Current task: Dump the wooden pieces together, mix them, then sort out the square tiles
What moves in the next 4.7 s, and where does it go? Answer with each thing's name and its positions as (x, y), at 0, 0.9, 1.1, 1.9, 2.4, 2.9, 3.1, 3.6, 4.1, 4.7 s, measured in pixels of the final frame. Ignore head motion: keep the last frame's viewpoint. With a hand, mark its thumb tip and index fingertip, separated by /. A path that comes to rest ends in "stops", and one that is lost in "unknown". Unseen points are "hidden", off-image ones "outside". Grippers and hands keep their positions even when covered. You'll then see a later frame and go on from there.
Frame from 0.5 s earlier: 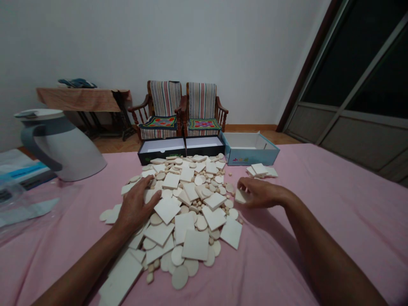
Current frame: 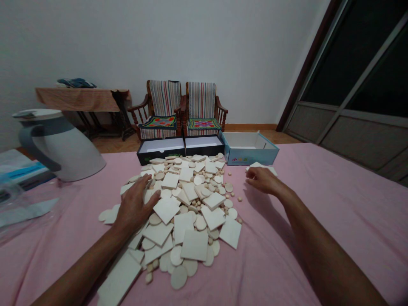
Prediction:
square wooden tile: (247, 191) (259, 183) hidden hidden hidden hidden hidden hidden hidden hidden
left hand: (158, 191)/(153, 176) (155, 189)/(151, 178) (156, 189)/(153, 179) (159, 192)/(157, 183) stops
right hand: (249, 180)/(249, 180) (230, 193)/(229, 193) (230, 185)/(230, 186) (224, 175)/(223, 172) (226, 184)/(225, 176) (227, 187)/(228, 188) (211, 196)/(212, 195) (213, 174)/(209, 163) (238, 176)/(241, 166) (215, 200)/(218, 188)

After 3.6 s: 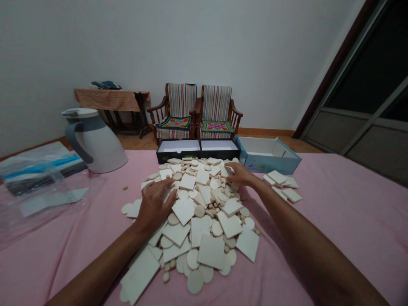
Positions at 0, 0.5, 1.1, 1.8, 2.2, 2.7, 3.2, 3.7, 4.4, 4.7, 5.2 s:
square wooden tile: (231, 207) (231, 207) (232, 207) (285, 181) hidden hidden hidden hidden hidden hidden hidden
right hand: (229, 178)/(224, 166) (255, 183)/(258, 173) (233, 206)/(235, 194) (277, 181)/(285, 176) (236, 244)/(222, 210) (235, 240)/(224, 208) (271, 181)/(271, 175) (244, 178)/(244, 178) (209, 179)/(209, 178) (193, 170)/(192, 168) (237, 229)/(225, 212)

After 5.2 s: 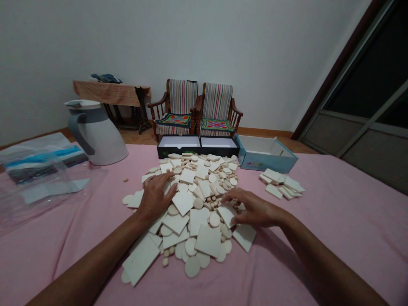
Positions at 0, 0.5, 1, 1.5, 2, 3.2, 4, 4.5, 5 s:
square wooden tile: (228, 214) (250, 193) (287, 191) stops
square wooden tile: (244, 235) (244, 235) (244, 235) (245, 229) (287, 181) (286, 183) hidden hidden hidden
square wooden tile: (205, 188) (205, 188) (205, 188) (205, 188) (205, 188) (205, 188) (205, 188) (208, 188) (283, 176)
right hand: (234, 220)/(223, 205) (248, 204)/(243, 186) (257, 215)/(253, 206) (256, 240)/(241, 223) (280, 183)/(284, 178) (217, 201)/(211, 185) (226, 189)/(219, 175) (211, 198)/(205, 177) (278, 173)/(286, 164)

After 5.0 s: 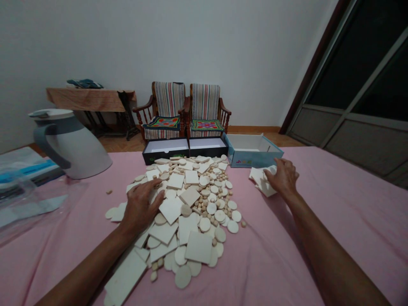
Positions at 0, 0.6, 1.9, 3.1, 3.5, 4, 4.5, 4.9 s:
square wooden tile: (175, 181) (175, 181) (175, 181) (175, 181) (175, 181) (182, 182) (241, 169) (241, 171)
right hand: (266, 169)/(272, 159) (199, 202)/(186, 192) (201, 188)/(196, 175) (226, 180)/(222, 177) (188, 190)/(184, 177) (182, 189)/(182, 175) (241, 172)/(241, 163) (224, 178)/(220, 174)

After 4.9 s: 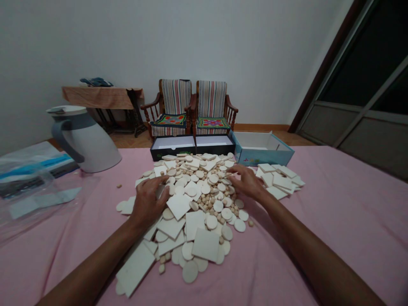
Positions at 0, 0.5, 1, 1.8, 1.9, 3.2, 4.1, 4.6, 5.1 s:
square wooden tile: (206, 244) (206, 244) (206, 244) (206, 244) (206, 244) (206, 244) (206, 244) (214, 289) (211, 283)
square wooden tile: (195, 224) (195, 224) (195, 224) (195, 224) (195, 224) (195, 224) (211, 207) hidden hidden
square wooden tile: (191, 189) (190, 189) (193, 181) (256, 182) (256, 182) (260, 184) stops
left hand: (168, 187)/(169, 179) (168, 188)/(169, 179) (169, 188)/(169, 179) (169, 187)/(169, 179) (169, 187)/(169, 179) (170, 187)/(170, 179) (170, 199)/(172, 189) (181, 250)/(188, 218) (200, 259)/(206, 248)
right hand: (231, 176)/(227, 172) (195, 198)/(192, 186) (198, 183)/(194, 176) (260, 175)/(256, 174) (258, 179)/(254, 179) (217, 244)/(218, 230) (216, 220)/(212, 200) (223, 256)/(219, 234) (222, 279)/(215, 263)

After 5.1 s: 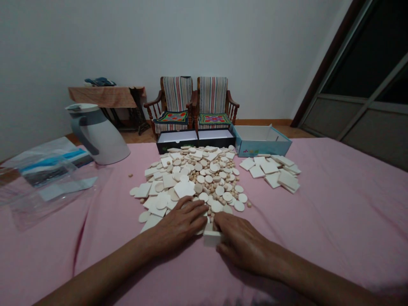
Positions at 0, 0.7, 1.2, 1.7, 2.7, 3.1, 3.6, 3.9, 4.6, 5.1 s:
square wooden tile: (212, 236) (233, 180) hidden hidden hidden hidden hidden hidden hidden hidden
square wooden tile: hidden hidden hidden hidden (187, 191) (196, 190) (243, 156) (245, 160) stops
left hand: (204, 230)/(209, 222) (204, 189)/(206, 189) (198, 164)/(196, 162) (191, 194)/(188, 193) (185, 188)/(188, 186) (192, 185)/(196, 180) (182, 183)/(185, 179) (179, 181)/(180, 177) stops
right hand: (222, 245)/(216, 233) (238, 180)/(238, 179) (219, 198)/(216, 196) (202, 204)/(201, 201) (239, 167)/(236, 162) (204, 197)/(202, 190) (251, 159)/(250, 160) (251, 158)/(249, 158) (226, 163)/(229, 163) (223, 164)/(225, 160)

